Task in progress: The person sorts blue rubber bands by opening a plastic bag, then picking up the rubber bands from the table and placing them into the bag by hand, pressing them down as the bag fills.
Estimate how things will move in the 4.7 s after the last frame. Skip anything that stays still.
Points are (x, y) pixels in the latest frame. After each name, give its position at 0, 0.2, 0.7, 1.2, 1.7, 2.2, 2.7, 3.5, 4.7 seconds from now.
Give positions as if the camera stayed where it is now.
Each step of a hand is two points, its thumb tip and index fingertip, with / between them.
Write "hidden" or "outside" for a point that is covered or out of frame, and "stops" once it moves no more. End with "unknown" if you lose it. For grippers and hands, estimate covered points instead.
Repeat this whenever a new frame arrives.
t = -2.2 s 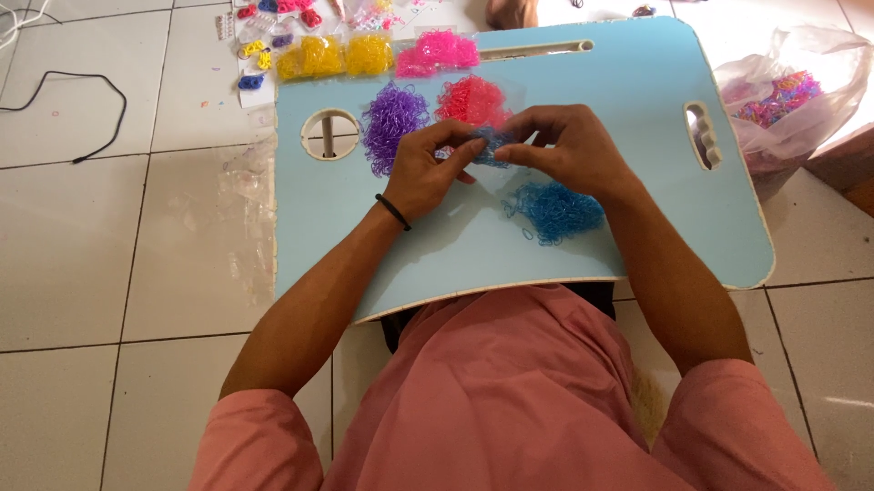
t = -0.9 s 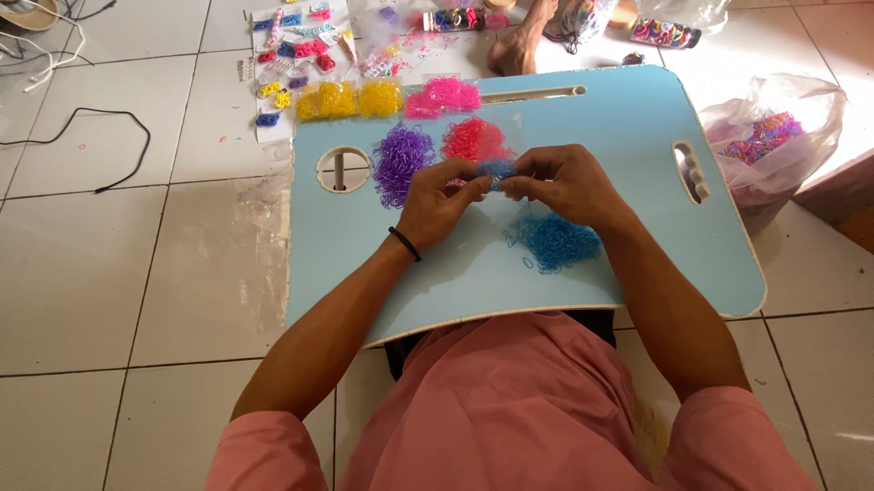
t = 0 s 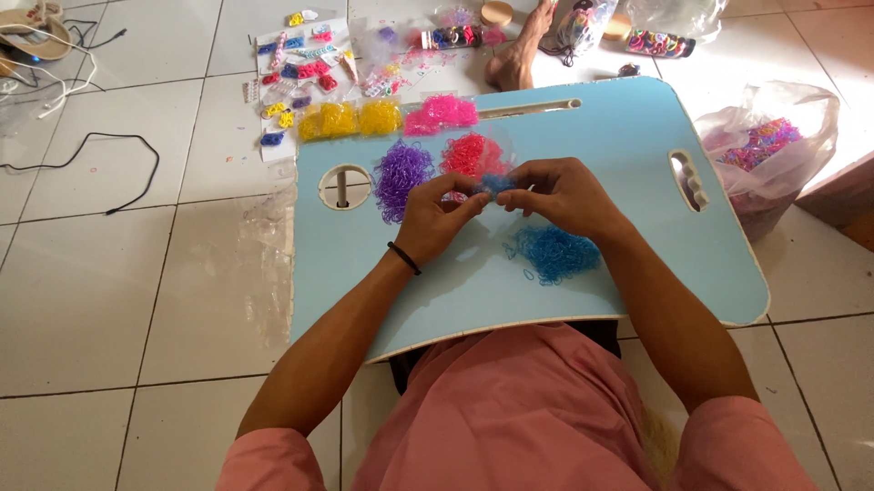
small clear plastic bag of blue rubber bands: (496, 177) (493, 178) (494, 175) (493, 177) (492, 180) (487, 187) stops
right hand: (503, 199)/(502, 190) (504, 195)/(503, 190) (508, 195)/(504, 190) (504, 202)/(503, 193) (504, 200)/(503, 186) (506, 197)/(502, 188) (502, 199)/(499, 189) (502, 196)/(500, 186) (542, 165)/(546, 158)

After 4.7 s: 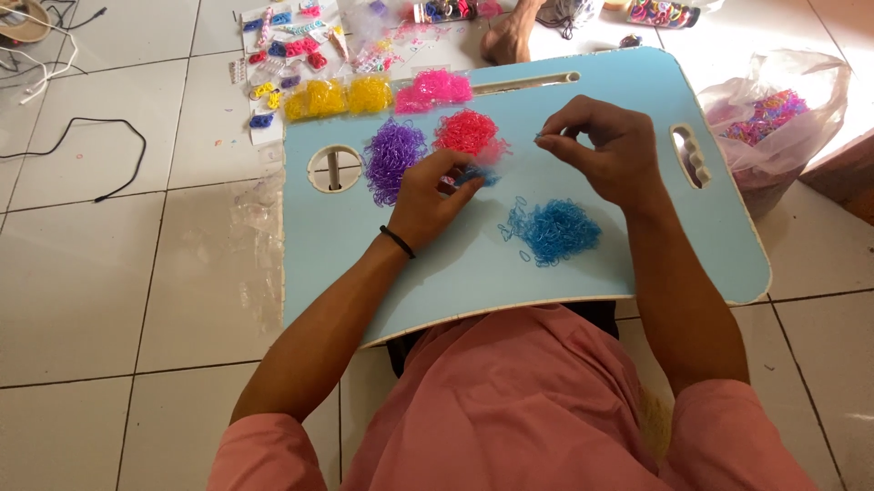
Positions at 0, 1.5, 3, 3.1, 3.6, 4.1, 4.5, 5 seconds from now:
small clear plastic bag of blue rubber bands: (482, 166) (495, 202) (496, 199) (496, 200) (495, 199) (494, 200) (489, 166) (490, 166)
left hand: (482, 181)/(476, 163) (491, 202)/(494, 182) (490, 203)/(490, 184) (493, 204)/(495, 183) (492, 204)/(495, 181) (490, 204)/(493, 180) (487, 182)/(479, 153) (479, 177)/(480, 170)
right hand: (541, 142)/(545, 135) (505, 187)/(514, 191) (545, 133)/(546, 132) (534, 140)/(535, 135) (529, 143)/(518, 161) (517, 171)/(512, 192) (500, 181)/(503, 155) (499, 173)/(495, 166)

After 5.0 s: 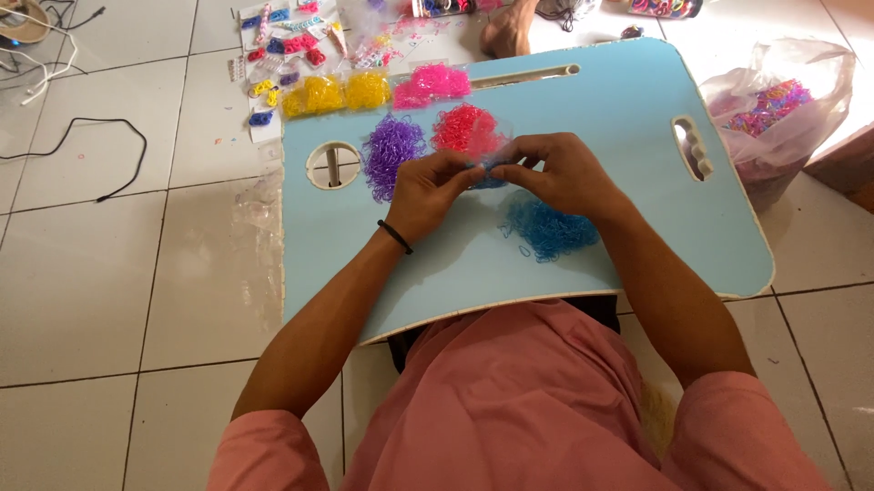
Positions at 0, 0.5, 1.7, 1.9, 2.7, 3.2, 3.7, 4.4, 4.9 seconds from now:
small clear plastic bag of blue rubber bands: (489, 162) (492, 151) (484, 154) (479, 150) (484, 154) (492, 169) (498, 172) (502, 199) (494, 159)
left hand: (478, 174)/(479, 167) (473, 168)/(475, 161) (481, 179)/(473, 174) (477, 175)/(467, 170) (478, 178)/(473, 170) (486, 193)/(480, 177) (488, 196)/(481, 183) (493, 210)/(491, 193) (483, 187)/(479, 169)
right hand: (498, 169)/(494, 162) (503, 161)/(501, 156) (511, 178)/(509, 158) (535, 213)/(533, 197) (533, 177)/(528, 172) (530, 141)/(539, 127) (512, 155)/(515, 155) (529, 164)/(527, 190) (566, 131)/(561, 180)

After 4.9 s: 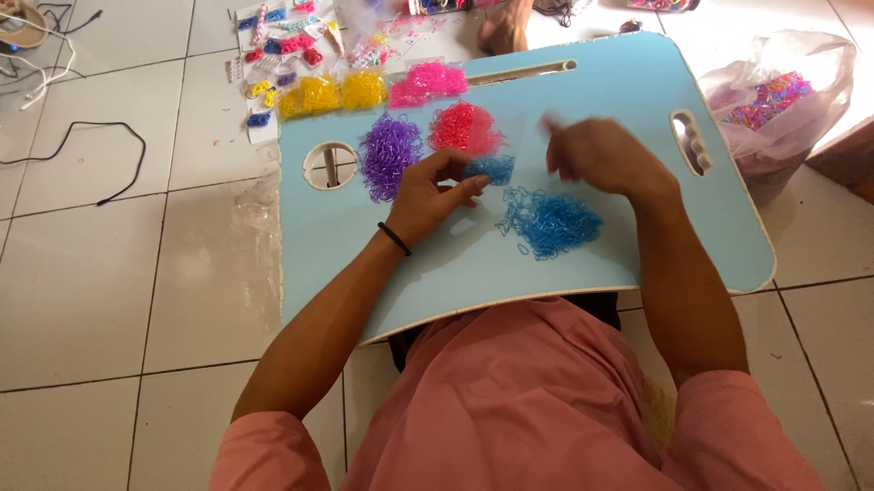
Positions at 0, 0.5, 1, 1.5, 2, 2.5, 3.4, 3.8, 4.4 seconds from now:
small clear plastic bag of blue rubber bands: (493, 155) (492, 155) (492, 156) (493, 160) (503, 176) (501, 180) (496, 168) (488, 158) (488, 166)
right hand: (566, 126)/(562, 175) (539, 199)/(533, 194) (547, 166)/(541, 179) (541, 141)/(539, 138) (512, 162)/(530, 150) (518, 174)/(526, 164) (510, 157)/(521, 116) (505, 174)/(504, 164) (500, 176)/(501, 167)

